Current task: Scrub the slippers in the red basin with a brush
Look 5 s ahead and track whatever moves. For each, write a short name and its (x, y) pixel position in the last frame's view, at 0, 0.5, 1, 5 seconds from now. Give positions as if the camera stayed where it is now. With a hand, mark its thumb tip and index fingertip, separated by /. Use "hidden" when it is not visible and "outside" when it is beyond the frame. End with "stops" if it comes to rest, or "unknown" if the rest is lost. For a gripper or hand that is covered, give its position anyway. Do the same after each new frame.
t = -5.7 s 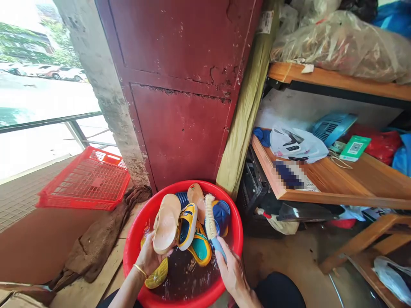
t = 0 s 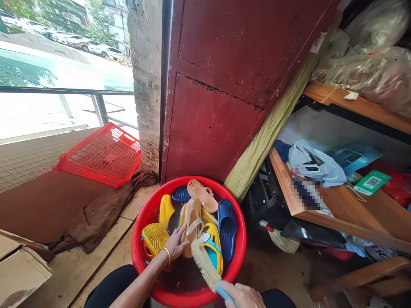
scrub brush with blue handle: (190, 239) (191, 241) (191, 247) (198, 231)
beige slipper: (191, 226) (216, 231) stops
yellow and teal child's slipper: hidden hidden (187, 212) (175, 243)
yellow ribbed slipper: (157, 242) (175, 258) (182, 259) hidden
left hand: (187, 242)/(188, 225) (161, 239)/(159, 231) (181, 239)/(170, 232) (178, 225)/(181, 220)

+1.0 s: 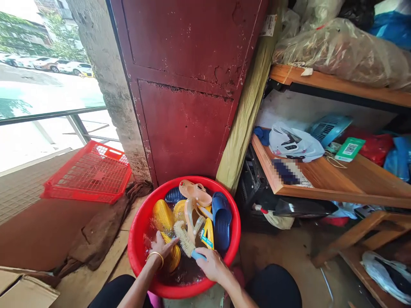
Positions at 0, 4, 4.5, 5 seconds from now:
scrub brush with blue handle: (187, 242) (190, 226) (195, 248) (200, 225)
yellow and teal child's slipper: (180, 211) (172, 242) (171, 229) (169, 218)
left hand: (177, 237)/(167, 233) (171, 225)/(175, 220) unknown
right hand: (199, 259)/(193, 256) (201, 254)/(196, 239) (209, 279)/(202, 260) (201, 259)/(209, 238)

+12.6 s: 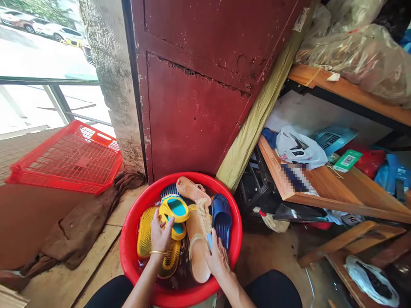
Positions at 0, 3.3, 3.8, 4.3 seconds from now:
scrub brush with blue handle: (206, 224) hidden (184, 229) (183, 232)
beige slipper: (198, 244) hidden (173, 220) (173, 224)
yellow and teal child's slipper: (174, 208) (183, 204) stops

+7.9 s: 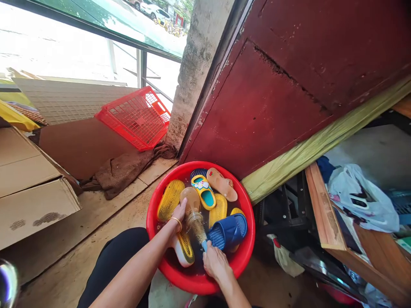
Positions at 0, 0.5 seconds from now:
scrub brush with blue handle: (198, 230) (212, 238)
right hand: (207, 255)/(205, 244) (231, 262)/(229, 262)

